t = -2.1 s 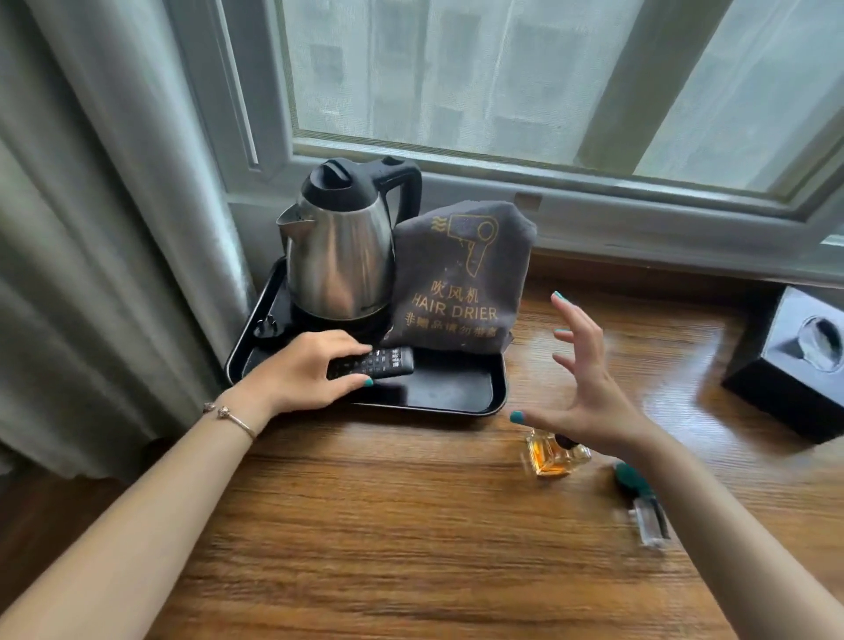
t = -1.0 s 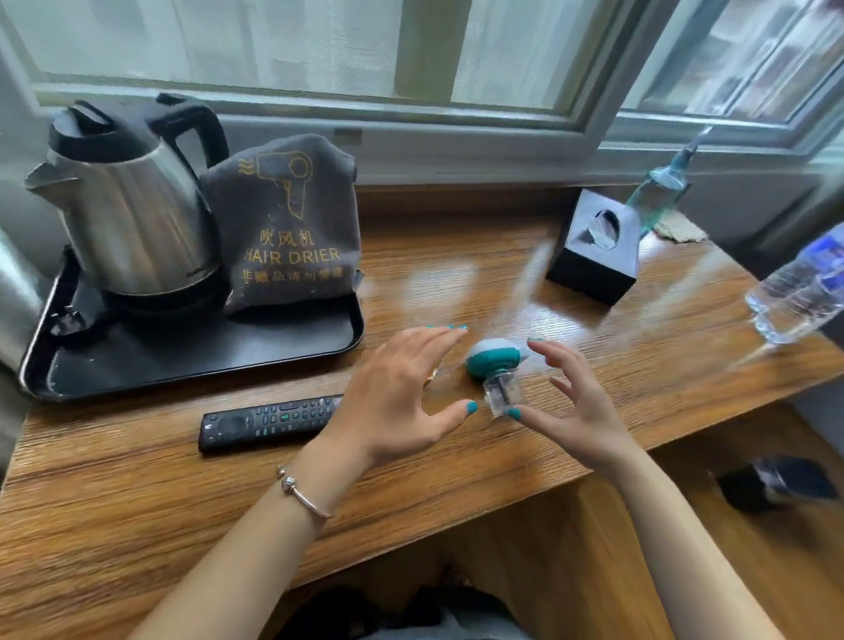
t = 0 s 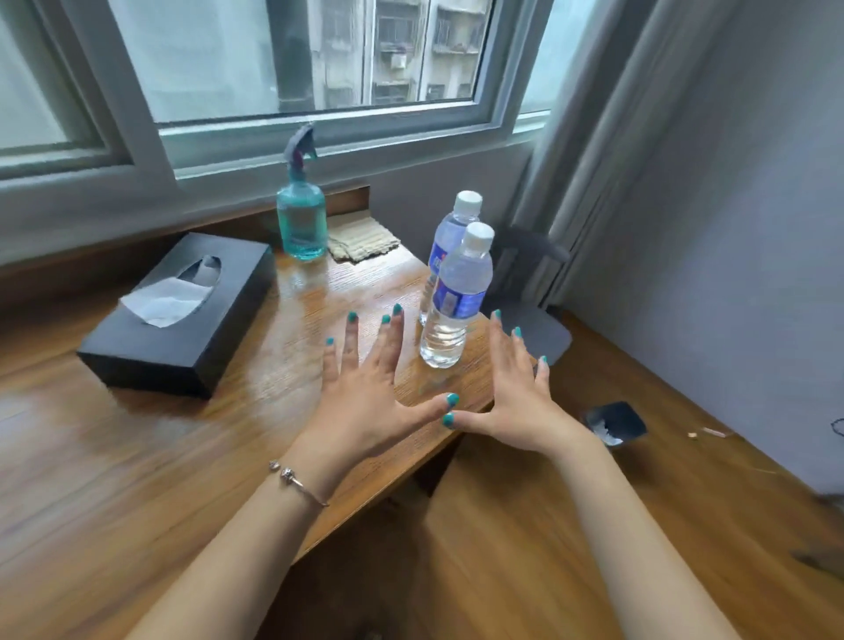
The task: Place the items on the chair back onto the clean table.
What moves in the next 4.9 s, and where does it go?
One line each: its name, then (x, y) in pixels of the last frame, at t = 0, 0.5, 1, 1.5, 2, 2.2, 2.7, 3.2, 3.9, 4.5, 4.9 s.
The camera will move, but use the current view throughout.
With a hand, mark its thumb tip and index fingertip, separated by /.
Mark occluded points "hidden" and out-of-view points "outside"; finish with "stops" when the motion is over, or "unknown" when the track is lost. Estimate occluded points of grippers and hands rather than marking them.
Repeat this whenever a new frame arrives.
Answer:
water bottle with blue label: (456, 301) (456, 301) (425, 306) (247, 367) outside outside outside outside outside outside outside
water bottle with blue label: (446, 251) (446, 251) (453, 268) (353, 328) outside outside outside outside outside outside outside
left hand: (452, 393)/(392, 301) (496, 289)/(488, 223) (442, 294)/(422, 230) (250, 345)/(187, 252) unknown
right hand: (439, 413)/(496, 312) (496, 277)/(501, 184) (448, 271)/(445, 212) (317, 342)/(319, 268) outside unknown

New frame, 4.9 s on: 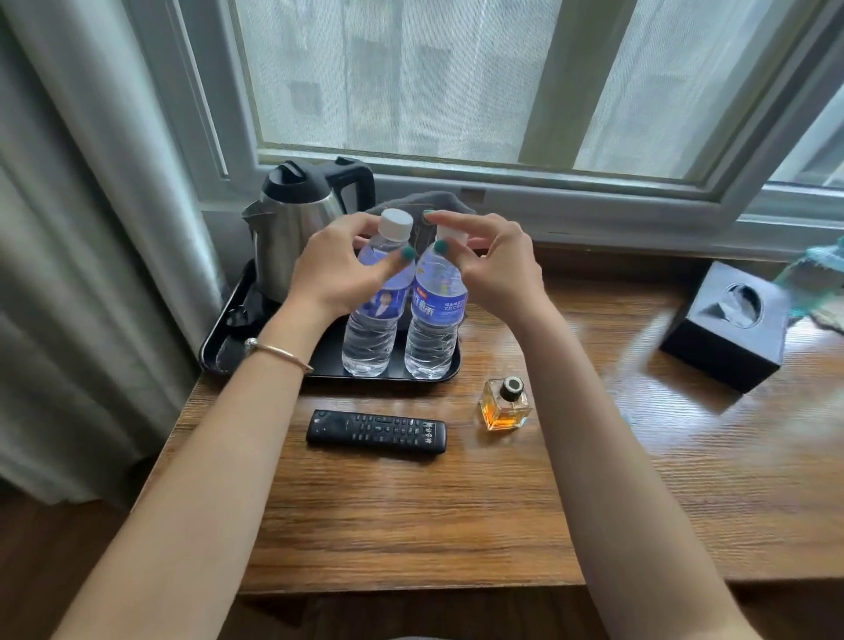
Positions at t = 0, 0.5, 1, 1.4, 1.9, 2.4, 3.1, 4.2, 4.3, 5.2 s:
amber glass perfume bottle: (504, 405) (504, 405) (504, 405) (504, 405) (504, 405) (504, 405) (504, 405) (504, 405) (509, 406) (399, 431)
teal and white plug-in mosquito repeller: (585, 432) (585, 432) (585, 432) (585, 432) (585, 432) (585, 432) (585, 432) (585, 432) (588, 432) (534, 446)
left hand: (412, 248)/(392, 227) (412, 235)/(379, 231) (401, 256)/(389, 232) (404, 249)/(382, 241) (418, 258)/(384, 233) (400, 254)/(378, 212) (385, 330)/(376, 232) (511, 425)/(501, 354) (515, 426)/(517, 367) (410, 457)/(410, 399)
right hand: (436, 236)/(426, 210) (453, 240)/(434, 215) (455, 241)/(433, 213) (453, 241)/(437, 205) (454, 251)/(435, 221) (439, 263)/(454, 215) (435, 316)/(467, 210) (566, 480)/(611, 396) (557, 482)/(606, 395) (511, 477)/(521, 414)

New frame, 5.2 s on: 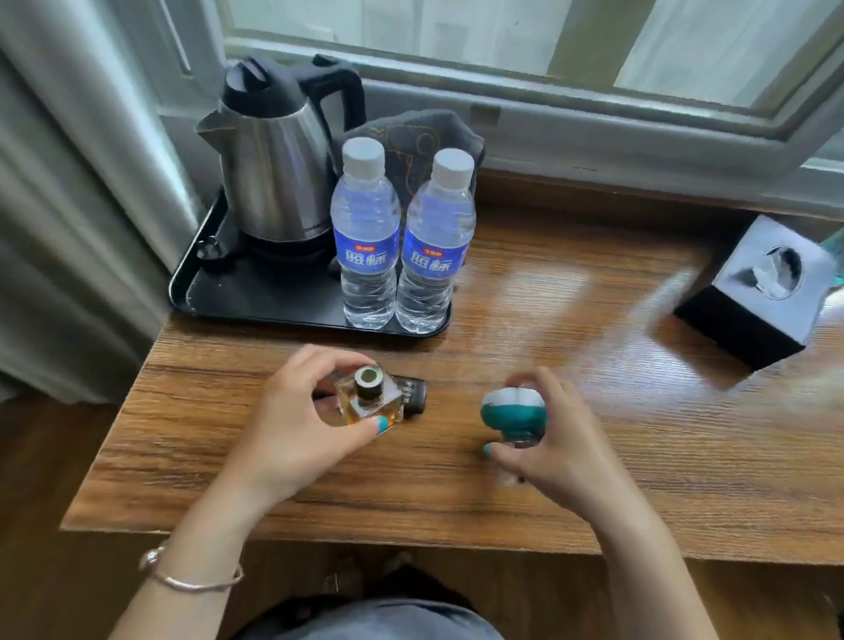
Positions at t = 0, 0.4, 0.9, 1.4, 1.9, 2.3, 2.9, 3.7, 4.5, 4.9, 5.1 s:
black remote control: (409, 395) (409, 395) (409, 395) (409, 395) (409, 395) (409, 395) (317, 398) (262, 308) (284, 303) (284, 303) hidden
amber glass perfume bottle: (369, 397) (204, 331) (202, 263) (232, 262) (228, 264) (229, 267) (229, 267) (229, 267) (229, 267) hidden hidden
teal and white plug-in mosquito repeller: (514, 418) (331, 381) (264, 278) (287, 261) (288, 255) (292, 256) (292, 256) (292, 256) (292, 256) (292, 256) hidden
left hand: (378, 428)/(380, 369) (227, 355)/(212, 301) (211, 287)/(216, 238) (230, 280)/(239, 238) (224, 284)/(217, 222) (264, 374)/(269, 315) (277, 398)/(295, 354) (210, 326)/(204, 272) (314, 506)/(349, 440) (488, 608)/(516, 526) outside/(666, 561)
right hand: (485, 450)/(504, 387) (295, 420)/(307, 339) (239, 295)/(265, 249) (281, 295)/(263, 237) (292, 288)/(262, 234) (328, 350)/(323, 314) (357, 425)/(354, 378) (274, 330)/(289, 292) (341, 545)/(404, 494) (507, 632)/(555, 569) outside/(736, 629)

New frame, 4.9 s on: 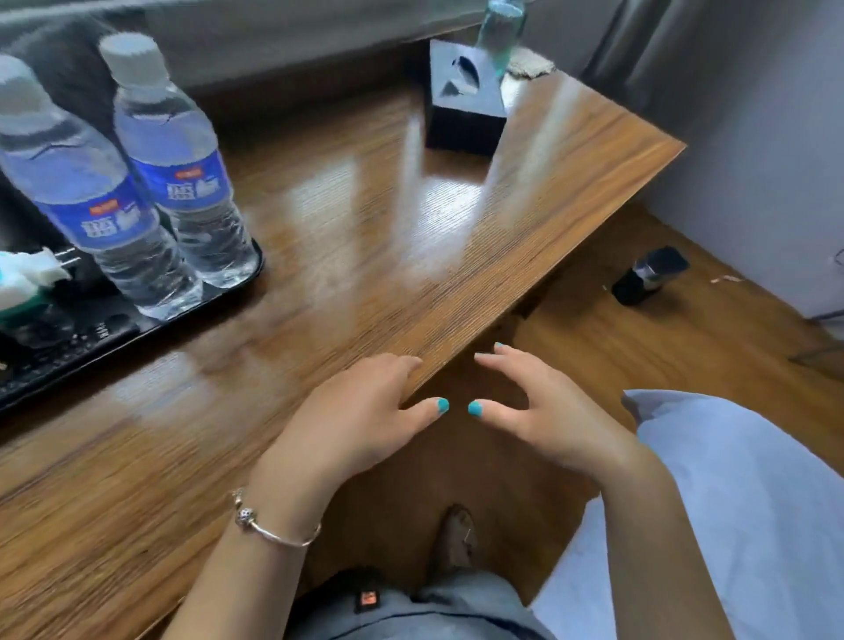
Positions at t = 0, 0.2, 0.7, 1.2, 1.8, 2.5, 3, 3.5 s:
black tissue box: (464, 95) (464, 95) (464, 95) (464, 95) (448, 96) (405, 103) (382, 96) (378, 95)
left hand: (451, 396)/(431, 342) (551, 326)/(521, 288) (543, 191)/(518, 174) (525, 105)/(490, 99) (484, 115)/(462, 80) (446, 128)/(419, 84) (415, 128)/(380, 78) (407, 118)/(373, 75)
right hand: (472, 401)/(471, 345) (573, 338)/(570, 290) (584, 227)/(575, 202) (540, 119)/(531, 103) (496, 86)/(470, 59) (450, 113)/(434, 83) (423, 106)/(409, 75) (418, 107)/(404, 74)

